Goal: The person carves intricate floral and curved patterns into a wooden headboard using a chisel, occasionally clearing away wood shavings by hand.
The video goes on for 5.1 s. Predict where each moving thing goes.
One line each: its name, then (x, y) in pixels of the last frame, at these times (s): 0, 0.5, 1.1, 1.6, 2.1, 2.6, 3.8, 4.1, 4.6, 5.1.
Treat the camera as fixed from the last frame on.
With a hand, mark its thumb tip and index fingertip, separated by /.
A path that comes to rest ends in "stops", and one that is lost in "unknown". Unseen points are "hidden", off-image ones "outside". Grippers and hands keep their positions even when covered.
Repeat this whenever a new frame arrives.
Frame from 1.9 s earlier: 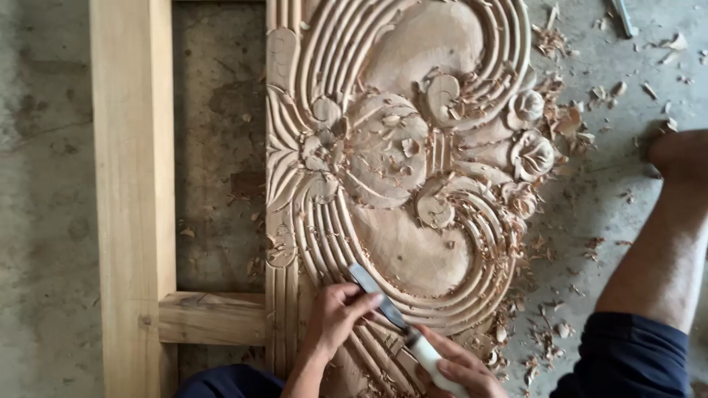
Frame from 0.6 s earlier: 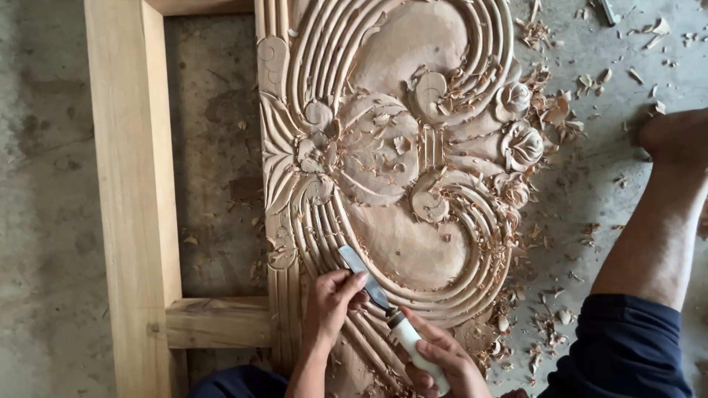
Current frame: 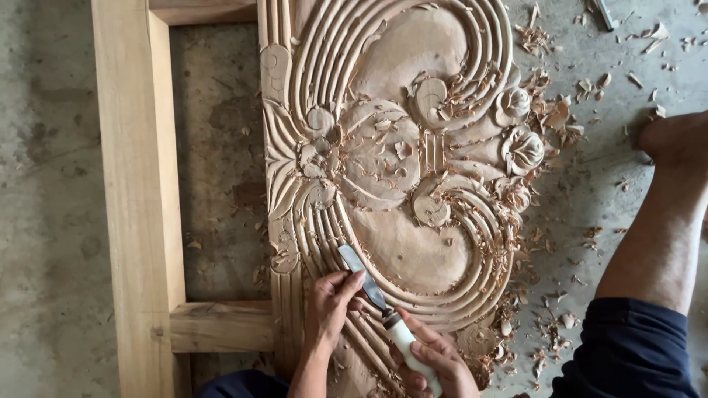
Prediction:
white-handled chisel: (389, 316) (348, 309) (404, 323) (387, 314) (385, 306) (387, 286) (374, 304) (342, 281) (387, 302) (376, 302)
left hand: (358, 275)/(363, 283) (311, 276)/(324, 278) (374, 286)/(368, 302) (358, 272)/(359, 288) (355, 265)/(359, 274) (350, 267)/(348, 269) (337, 253)/(339, 266) (305, 236)/(314, 249) (346, 262)/(340, 281) (334, 258)/(332, 274)
right hand: (415, 349)/(400, 312) (371, 352)/(363, 307) (424, 347)/(416, 321) (404, 352)/(397, 313) (400, 343)/(397, 305) (402, 331)/(406, 290) (392, 339)/(384, 306) (361, 323)/(355, 282) (416, 332)/(393, 300) (402, 334)/(385, 304)

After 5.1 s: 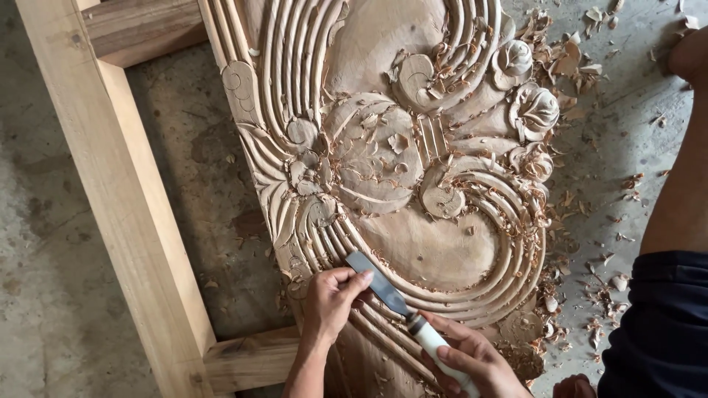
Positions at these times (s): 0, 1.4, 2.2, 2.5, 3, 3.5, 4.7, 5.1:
white-handled chisel: (412, 318) (401, 319) (408, 319) (399, 320) (421, 322) (408, 320) (413, 323) (385, 303)
left hand: (366, 273)/(366, 290) (354, 272)/(358, 280) (364, 275)/(365, 282) (352, 276)/(357, 283) (380, 288)/(379, 292) (372, 282)/(370, 287) (374, 285)/(373, 289) (355, 269)/(358, 274)
right hand: (440, 353)/(422, 320) (428, 351)/(408, 316) (438, 348)/(416, 315) (419, 347)/(412, 318) (454, 350)/(426, 316) (438, 353)/(416, 317) (442, 348)/(419, 317) (411, 332)/(395, 300)

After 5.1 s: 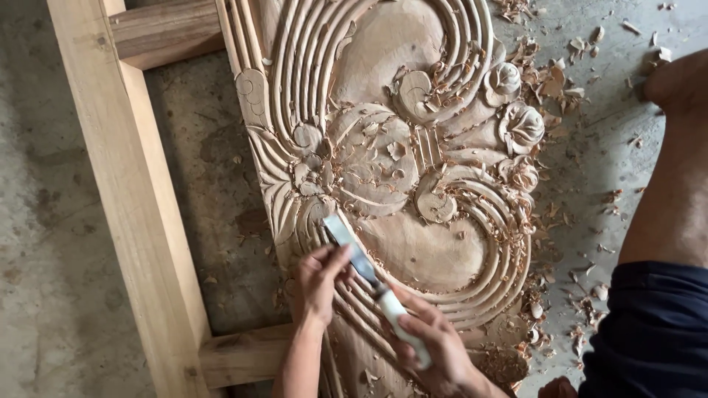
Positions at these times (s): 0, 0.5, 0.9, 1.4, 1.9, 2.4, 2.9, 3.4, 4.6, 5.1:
white-handled chisel: (377, 290) (403, 314) (402, 316) (410, 322) (399, 311) (403, 314) (370, 307) (378, 307) (403, 312) (399, 313)
left hand: (351, 254)/(352, 258) (373, 273)/(371, 281) (367, 271)/(365, 278) (375, 277)/(370, 288) (365, 268)/(366, 277) (368, 269)/(369, 275) (329, 265)/(338, 270) (343, 269)/(343, 279) (363, 268)/(356, 286) (361, 266)/(356, 283)
right hand: (402, 321)/(387, 288) (433, 341)/(409, 312) (431, 341)/(408, 311) (437, 352)/(416, 318) (426, 336)/(404, 306) (433, 341)/(408, 309) (391, 343)/(373, 303) (405, 329)/(382, 301) (422, 343)/(412, 309) (419, 345)/(409, 306)

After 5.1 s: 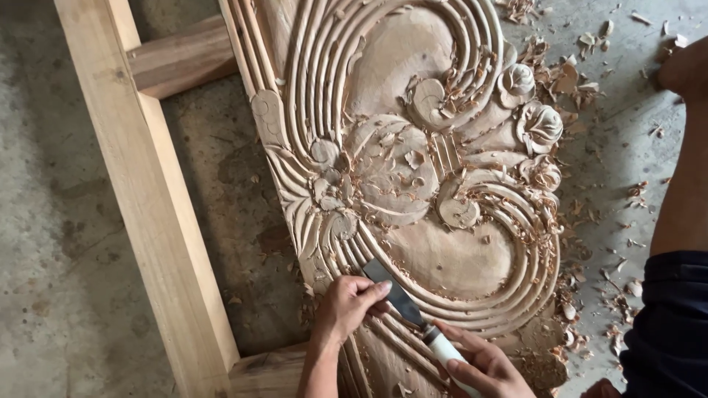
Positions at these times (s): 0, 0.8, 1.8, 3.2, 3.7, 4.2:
white-handled chisel: (428, 331) (383, 303) (398, 315) (416, 321) (397, 309) (408, 314)
left hand: (385, 284)/(382, 303) (339, 258)/(349, 274) (362, 264)/(362, 284) (367, 281)/(359, 303) (352, 267)/(355, 285) (362, 272)/(355, 300)
right hand: (452, 363)/(438, 323) (400, 345)/(394, 303) (413, 349)/(408, 308) (443, 351)/(425, 319) (419, 336)/(399, 304) (430, 347)/(413, 311)

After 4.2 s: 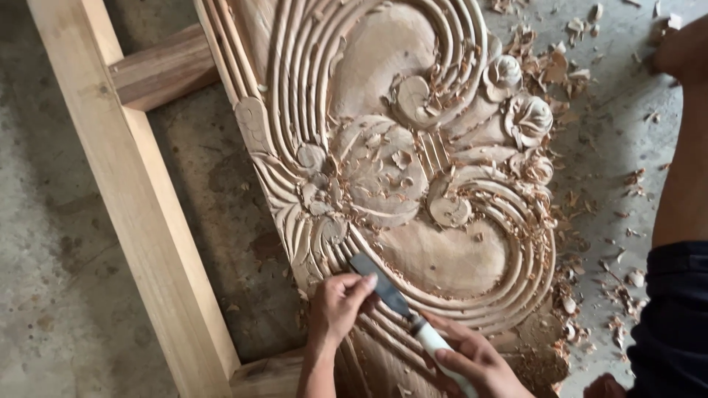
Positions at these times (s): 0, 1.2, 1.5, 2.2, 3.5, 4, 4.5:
white-handled chisel: (415, 322) (428, 328) (422, 326) (410, 321) (587, 318) (571, 338) (537, 354)
left hand: (370, 278)/(362, 305) (383, 280)/(376, 305) (382, 278)/(370, 307) (371, 275)/(377, 293) (500, 395)/(532, 379) (379, 278)/(384, 257) outside
right hand: (436, 356)/(420, 319) (444, 362)/(438, 328) (440, 359)/(428, 323) (426, 354)/(419, 318) (587, 374)/(601, 317) (568, 384)/(585, 338) outside/(558, 356)

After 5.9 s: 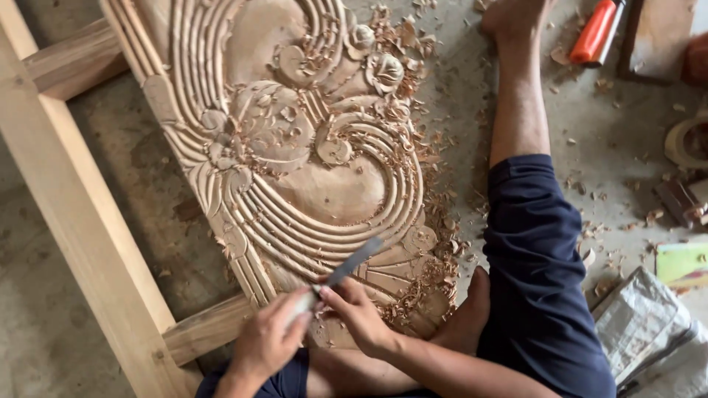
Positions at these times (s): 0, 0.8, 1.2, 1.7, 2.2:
white-handled chisel: (319, 287) (297, 278) (292, 279) (302, 277) (293, 277)
left hand: (304, 316)/(304, 281) (275, 297)/(278, 270) (272, 301)/(274, 272) (284, 299)/(286, 273) (284, 306)/(279, 280)
right hand: (326, 291)/(320, 289) (319, 270)/(307, 273) (317, 270)/(307, 276) (328, 270)/(316, 277) (385, 276)/(369, 257)

